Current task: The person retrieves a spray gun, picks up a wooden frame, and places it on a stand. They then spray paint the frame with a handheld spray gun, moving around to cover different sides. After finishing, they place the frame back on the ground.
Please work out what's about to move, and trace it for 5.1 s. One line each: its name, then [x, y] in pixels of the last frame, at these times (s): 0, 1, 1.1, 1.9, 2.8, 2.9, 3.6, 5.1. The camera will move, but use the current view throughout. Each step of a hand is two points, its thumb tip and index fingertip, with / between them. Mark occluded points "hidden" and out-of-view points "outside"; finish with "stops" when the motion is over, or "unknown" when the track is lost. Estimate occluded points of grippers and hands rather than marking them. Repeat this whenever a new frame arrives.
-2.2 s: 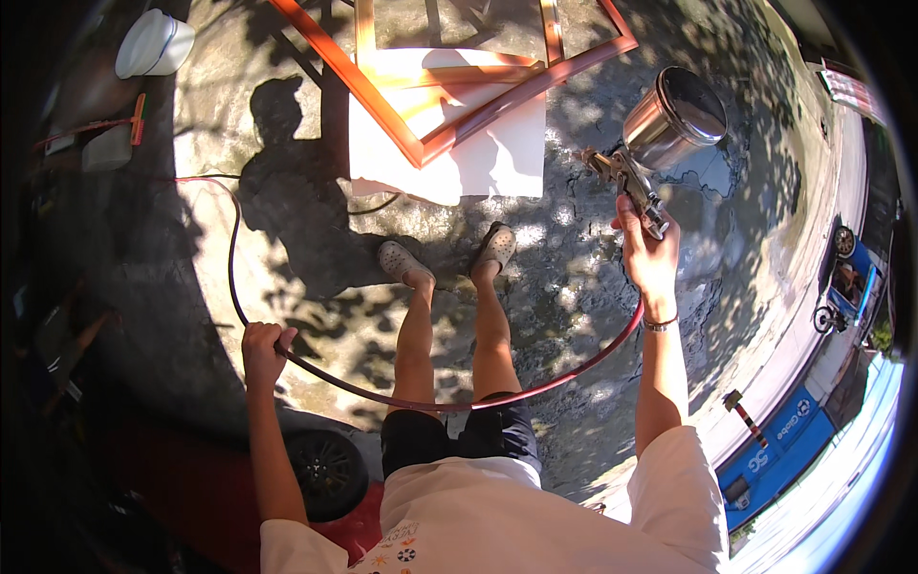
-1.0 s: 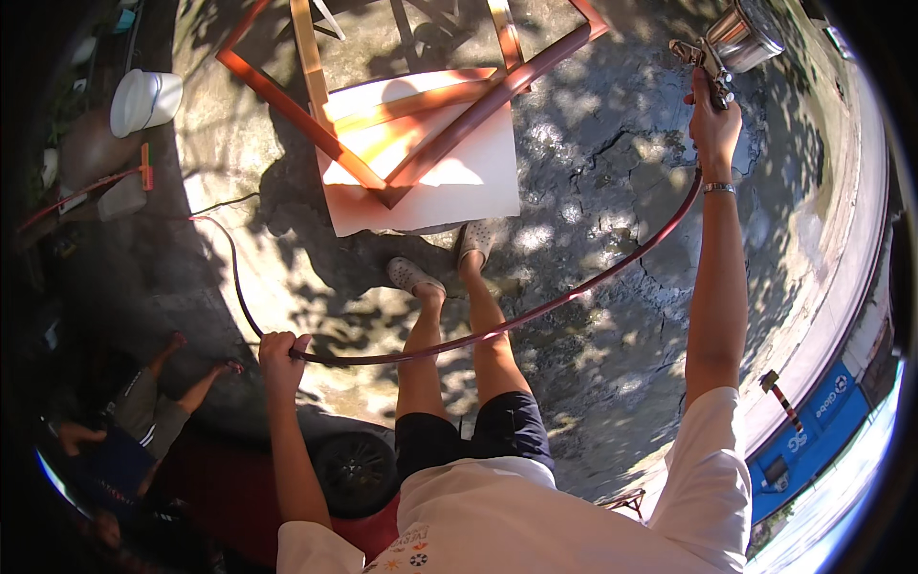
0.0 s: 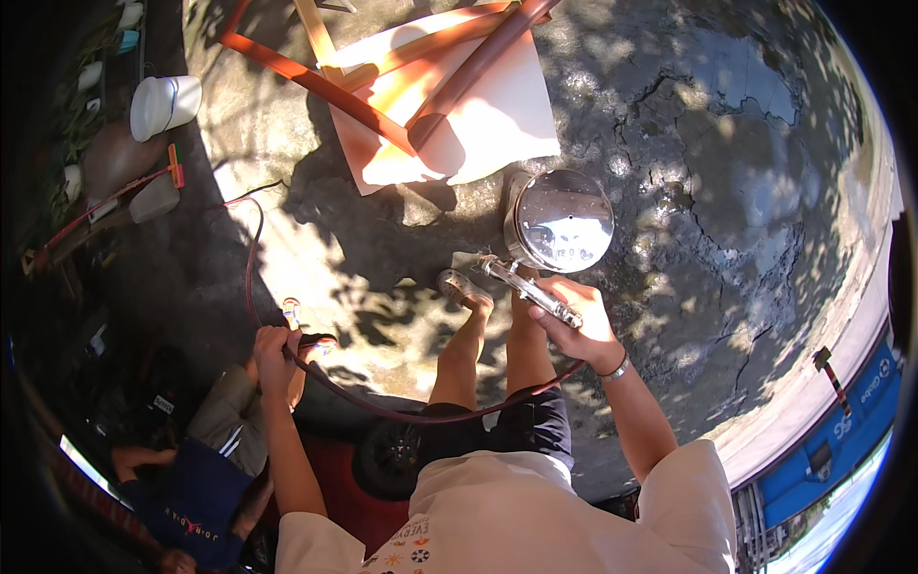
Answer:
metal spray gun with paint cup: [545, 247] hidden hidden [450, 247] [767, 30] [756, 37] [522, 276] hidden
red air hose: [433, 419] [568, 265] [563, 275] [382, 434] [554, 263] [547, 280] [406, 413] [216, 341]
left hand: [301, 330]/[286, 347] [344, 309]/[327, 327] [342, 310]/[324, 329] [276, 336]/[267, 350] [315, 304]/[299, 323] [315, 308]/[299, 325] [303, 315]/[291, 327] [260, 330]/[249, 331]
right hand: [532, 306]/[538, 288] outside outside/[729, 0] [450, 321]/[466, 306] [738, 40]/[731, 46] [725, 58]/[720, 60] [491, 350]/[495, 315] [46, 210]/[62, 196]

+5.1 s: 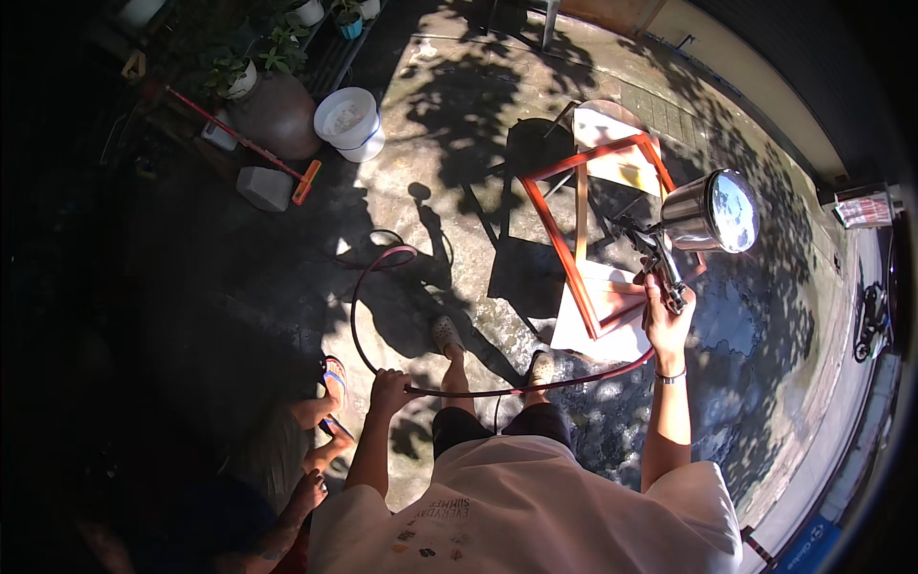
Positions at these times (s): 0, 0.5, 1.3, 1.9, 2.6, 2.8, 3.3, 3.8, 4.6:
metal spray gun with paint cup: [683, 230] [759, 238] [685, 200] [590, 227] [698, 161] [712, 152] [633, 183] [576, 183] [695, 148]
red air hose: [516, 390] [509, 313] [549, 249] [513, 277] [597, 212] [598, 198] [514, 234] [471, 237] [587, 188]
left hand: [424, 395]/[406, 391] [346, 228]/[332, 234] [383, 173]/[377, 184] [391, 161]/[381, 177] [430, 159]/[426, 168] [435, 162]/[426, 171] [384, 161]/[376, 172] [368, 154]/[364, 162] [415, 138]/[404, 147]
right hand: [654, 279]/[650, 282] [729, 258]/[721, 268] [665, 215]/[665, 218] [582, 250]/[584, 250] [682, 171]/[681, 184] [696, 159]/[697, 170] [616, 203]/[618, 209] [566, 203]/[568, 208] [680, 154]/[683, 168]

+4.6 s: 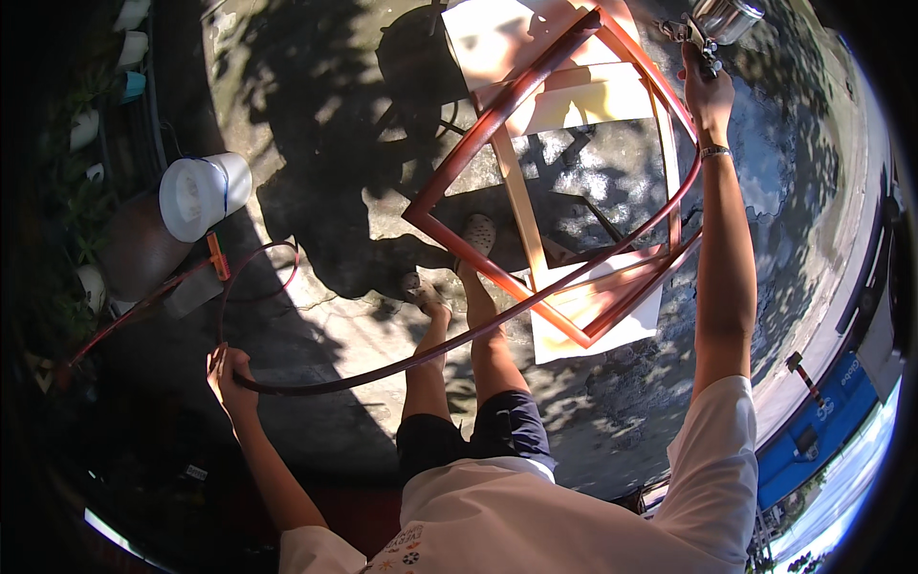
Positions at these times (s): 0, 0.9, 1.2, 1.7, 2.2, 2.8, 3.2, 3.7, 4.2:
metal spray gun with paint cup: [709, 29] [534, 293] [580, 222] [733, 95] [727, 271] [546, 489] [531, 499] [493, 436] [351, 344]
red air hose: [492, 323] [395, 478] [418, 465] [496, 293] [417, 345] [323, 348] [339, 385] [284, 347] [201, 312]
left hand: [237, 347]/[240, 359] [226, 380]/[228, 381] [228, 379]/[230, 381] [246, 339]/[239, 347] [247, 301]/[237, 303] [242, 210]/[244, 200] [273, 236]/[267, 222] [241, 182]/[220, 171] [221, 135]/[200, 124]
right hand: [681, 46]/[687, 64] [513, 352]/[519, 345] [556, 281]/[560, 280] [713, 97]/[695, 106] [684, 285]/[676, 267] [492, 471]/[508, 441] [506, 477]/[514, 468] [463, 416]/[456, 408] [303, 349]/[315, 348]

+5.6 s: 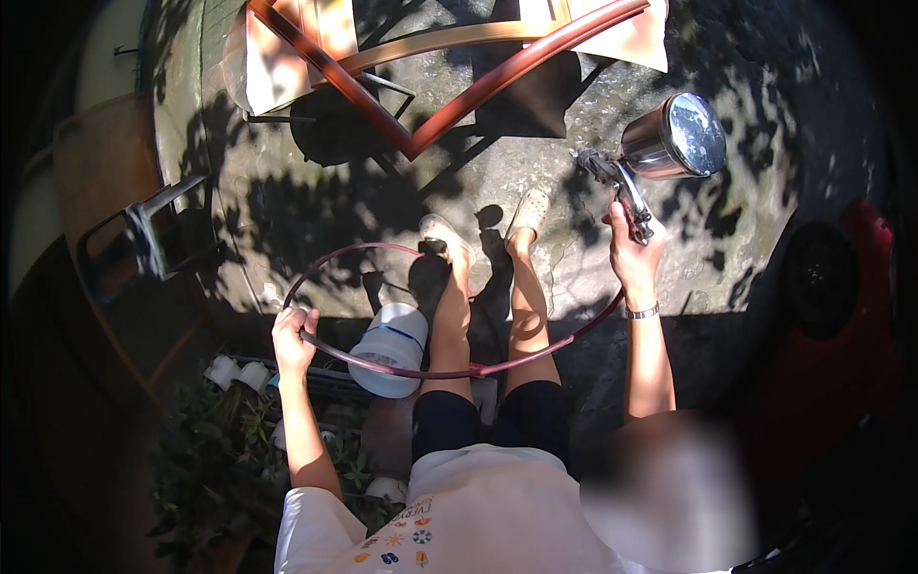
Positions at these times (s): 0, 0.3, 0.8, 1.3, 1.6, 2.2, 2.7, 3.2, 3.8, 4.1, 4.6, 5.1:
metal spray gun with paint cup: [648, 155] [519, 248] [674, 117] [782, 34] [739, 26] [519, 154] [580, 65] [760, 36] [592, 174] [490, 232] [745, 68] hidden
red air hose: [462, 375] [401, 422] [451, 367] [563, 248] [544, 302] [380, 414] [407, 380] [517, 253] [398, 389] [373, 410] [502, 288] [441, 230]
left hand: [316, 308]/[302, 326] [286, 319]/[277, 336] [298, 304]/[285, 321] [351, 276]/[329, 293] [332, 279]/[312, 298] [264, 313]/[260, 330] [271, 309]/[266, 325] [305, 286]/[287, 305] [251, 288]/[245, 304] [249, 290]/[243, 307] [296, 292]/[276, 310] [273, 261]/[263, 283]
right hand: [610, 204]/[613, 205] [493, 318]/[503, 304] [633, 163]/[634, 167] [755, 50]/[754, 58] [715, 61]/[715, 81] [496, 241]/[510, 240] [559, 131]/[576, 144] [728, 46]/[722, 72] [555, 229]/[560, 231] [494, 294]/[493, 292] [710, 85]/[703, 99] outside

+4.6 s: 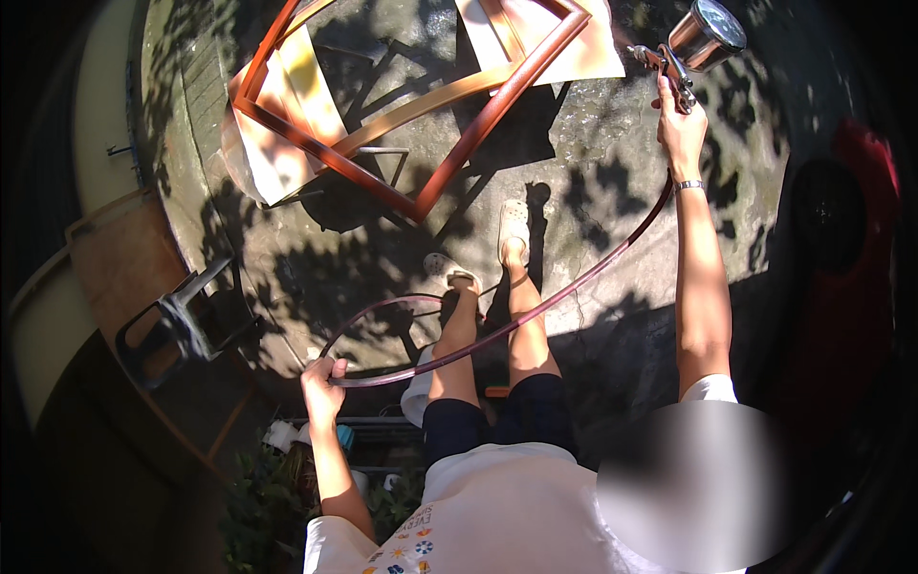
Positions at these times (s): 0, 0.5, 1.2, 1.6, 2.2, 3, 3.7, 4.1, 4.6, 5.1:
metal spray gun with paint cup: [688, 50] outside outside [311, 9] outside outside [200, 101] outside outside outside
red air hose: [516, 323] [453, 294] [257, 260] [239, 304] [221, 248] [210, 188] [162, 345] [158, 259] [197, 129] [185, 223]
left hand: [344, 358]/[330, 376] [318, 335]/[313, 355] [209, 311]/[219, 332] [173, 309]/[193, 326] [161, 273]/[179, 300] [167, 257]/[181, 286] [159, 290]/[178, 310] [141, 267]/[162, 290] [137, 215]/[149, 242] [137, 243]/[151, 270]
right hand: [660, 81]/[658, 95] outside outside [300, 56]/[315, 59] [314, 23]/[323, 24] outside [197, 150]/[206, 145] [266, 9]/[285, 5] outside outside

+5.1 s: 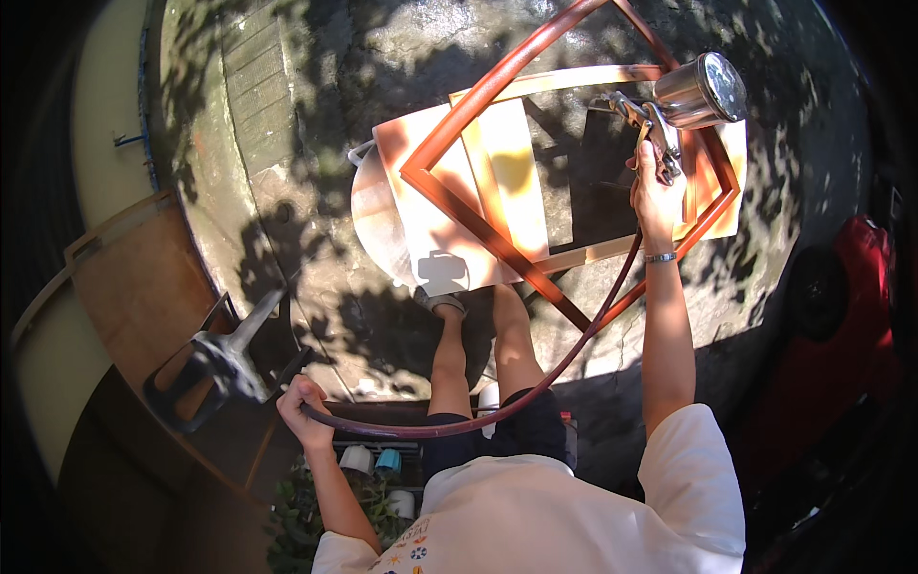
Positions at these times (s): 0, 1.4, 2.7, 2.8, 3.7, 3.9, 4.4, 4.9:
metal spray gun with paint cup: [676, 109] [782, 83] outside outside outside outside outside outside
red air hose: [505, 412] [552, 329] outside outside [431, 543] [423, 538] [421, 524] [311, 489]
left hand: [303, 379]/[315, 399] [359, 351]/[349, 366] [510, 558]/[516, 552] [494, 561]/[506, 551] [400, 455]/[401, 449] [376, 433]/[374, 426] [353, 409]/[343, 400] [251, 357]/[235, 350]
right hand: [641, 144]/[641, 138] [744, 91]/[723, 94] outside outside outside outside outside outside

